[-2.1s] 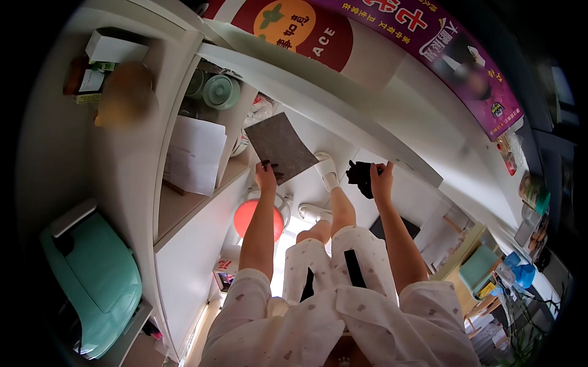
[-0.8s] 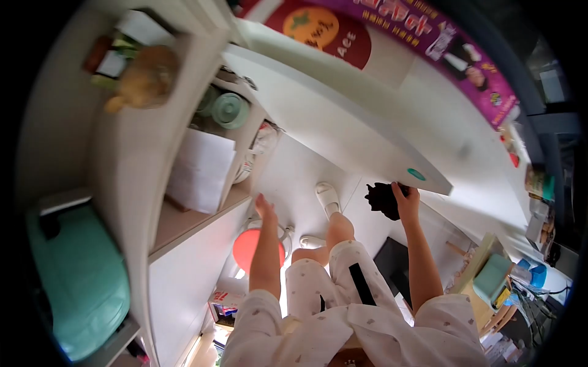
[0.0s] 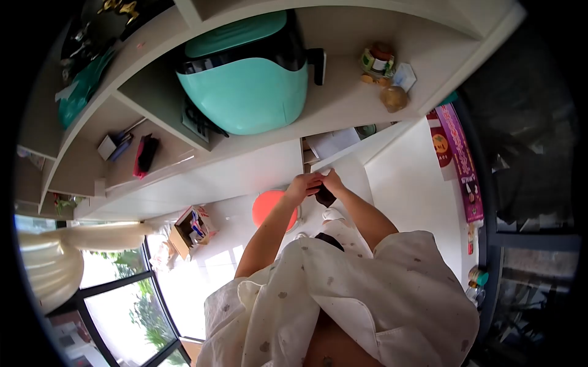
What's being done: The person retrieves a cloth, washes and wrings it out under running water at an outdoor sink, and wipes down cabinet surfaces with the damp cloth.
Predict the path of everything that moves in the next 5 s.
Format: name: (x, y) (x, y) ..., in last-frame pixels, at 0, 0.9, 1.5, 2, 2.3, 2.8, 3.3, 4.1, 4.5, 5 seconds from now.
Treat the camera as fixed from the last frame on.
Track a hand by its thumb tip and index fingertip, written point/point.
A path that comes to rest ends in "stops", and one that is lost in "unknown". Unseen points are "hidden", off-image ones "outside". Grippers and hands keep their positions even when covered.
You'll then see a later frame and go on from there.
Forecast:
dark brown cloth: (324, 195) (317, 165) (240, 275) (211, 332) (193, 340) (152, 342) (149, 349) outside outside outside
left hand: (312, 175)/(319, 177) (299, 159)/(296, 158) (240, 277)/(237, 273) (209, 339)/(207, 339) (189, 344)/(191, 345) (156, 349)/(158, 349) (154, 357)/(157, 357) outside outside outside
right hand: (315, 177)/(325, 170) (304, 158)/(303, 164) (235, 271)/(232, 270) (199, 326)/(198, 323) (191, 342)/(193, 338) (147, 338)/(150, 336) (142, 347)/(143, 345) outside outside outside

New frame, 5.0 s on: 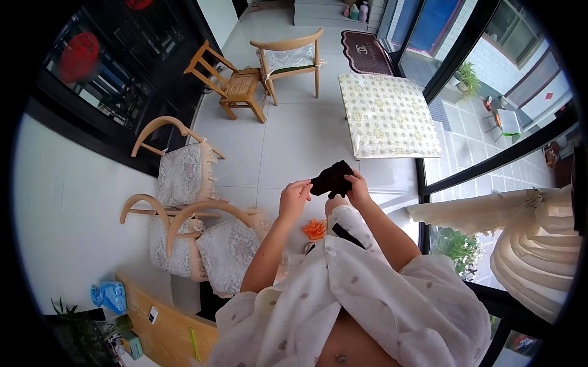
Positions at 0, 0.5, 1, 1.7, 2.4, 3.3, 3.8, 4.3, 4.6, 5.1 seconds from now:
dark brown cloth: (333, 180) (328, 81) (336, 37) (344, 16) (378, 10) outside outside (431, 15) (445, 31) (449, 55)
striped mesh screen curtain: hidden (420, 21) (420, 21) (420, 21) (420, 21) (420, 21) (447, 31) (468, 52) (456, 57) (414, 60)
left hand: (308, 186)/(307, 192) (316, 72)/(318, 70) outside outside outside outside outside (423, 0)/(425, 1) (428, 13)/(430, 13) (448, 37)/(448, 38)
right hand: (343, 176)/(341, 169) (335, 77)/(332, 78) (342, 33)/(340, 34) (350, 13)/(349, 13) (381, 8)/(380, 9) outside outside (434, 15)/(435, 17) (450, 32)/(450, 32) (452, 56)/(454, 56)

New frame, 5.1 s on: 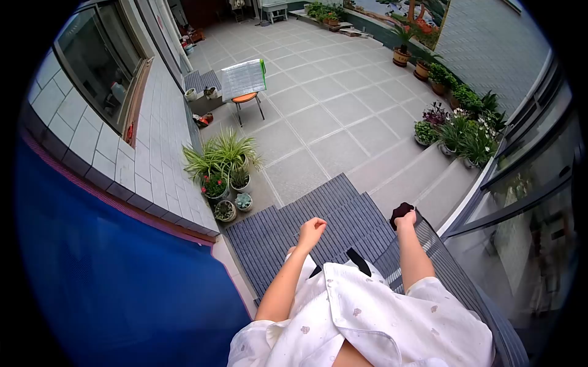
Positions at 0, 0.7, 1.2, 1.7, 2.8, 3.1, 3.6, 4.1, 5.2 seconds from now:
dark brown cloth: (401, 214) (308, 150) (311, 99) (298, 80) (287, 51) (276, 43) (286, 30) (280, 25) (274, 13)
left hand: (323, 224)/(322, 222) (303, 148)/(302, 144) (308, 102)/(309, 99) (286, 80)/(287, 80) (274, 50)/(273, 51) (281, 41)/(280, 41) (282, 28)/(282, 28) (281, 21)/(280, 22) (274, 11)/(273, 11)
right hand: (408, 206)/(404, 202) (307, 140)/(308, 140) (315, 94)/(311, 94) (307, 77)/(307, 74) (297, 39)/(298, 39) (296, 39)/(297, 39) (284, 30)/(283, 30) (283, 26)/(284, 27) (274, 16)/(274, 16)

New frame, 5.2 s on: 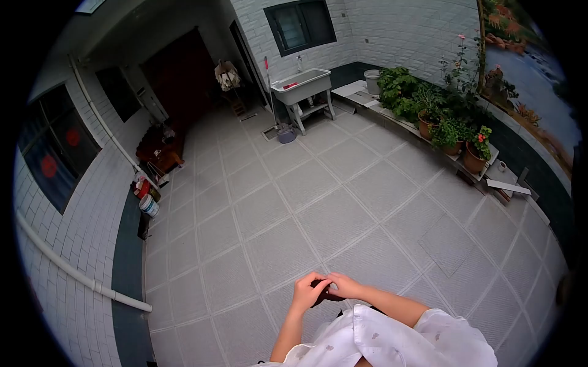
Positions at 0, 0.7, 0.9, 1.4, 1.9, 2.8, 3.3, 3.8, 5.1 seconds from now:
dark brown cloth: (324, 291) (310, 144) (299, 133) (305, 103) (298, 72) (291, 68) (295, 69) (298, 70) (301, 69)
left hand: (323, 284)/(319, 284) (289, 139)/(288, 141) (278, 126)/(277, 127) (285, 95)/(284, 96) (300, 75)/(296, 72) (287, 66)/(288, 67) (291, 68)/(291, 68) stops
right hand: (325, 293)/(322, 285) (322, 144)/(325, 145) (317, 135)/(319, 135) (324, 105)/(324, 109) (298, 72)/(297, 74) (292, 59)/(292, 57) (292, 59)/(289, 58) (300, 72)/(300, 71) (295, 68)/(295, 68)

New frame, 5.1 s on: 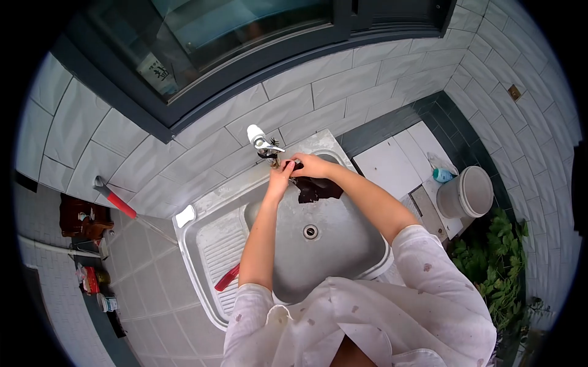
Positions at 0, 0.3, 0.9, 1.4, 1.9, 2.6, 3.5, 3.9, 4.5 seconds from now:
dark brown cloth: (314, 186) (297, 173) (294, 187) (291, 192) (295, 183) (292, 184) (300, 192) (303, 185) (295, 186)
left hand: (288, 162)/(290, 164) (305, 181)/(302, 172) (288, 187)/(287, 177) (282, 178)/(284, 180) (303, 185)/(295, 173) (286, 168)/(289, 170) (285, 183)/(280, 175) (281, 165)/(276, 166) (266, 178)/(273, 181)
right hand: (289, 175)/(290, 162) (287, 153)/(287, 158) (303, 176)/(299, 184) (295, 184)/(288, 185) (296, 161)/(282, 176) (296, 164)/(292, 174) (311, 191)/(304, 186) (303, 179)/(293, 172) (297, 169)/(298, 169)

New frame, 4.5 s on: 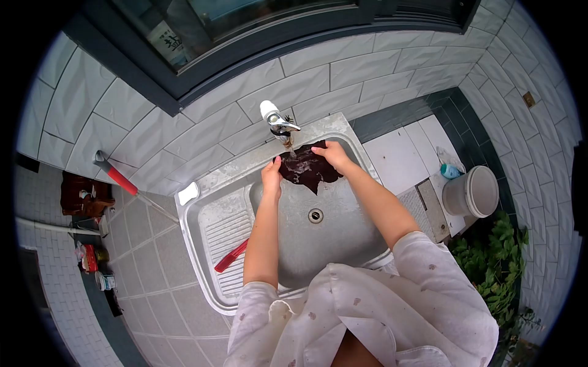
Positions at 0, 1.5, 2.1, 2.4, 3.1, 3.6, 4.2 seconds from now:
dark brown cloth: (307, 167) (300, 171) (310, 155) (305, 161) (297, 168) (299, 161) (296, 165)
left hand: (277, 156)/(284, 160) (282, 176)/(276, 167) (312, 158)/(307, 150) (292, 165)/(290, 154) (296, 152)/(296, 152) (289, 149)/(292, 150) (284, 152)/(289, 153)
right hand: (310, 150)/(311, 150) (315, 157)/(310, 154) (319, 137)/(319, 136) (326, 154)/(325, 157) (298, 154)/(289, 162) (303, 149)/(304, 154) (294, 153)/(301, 151)

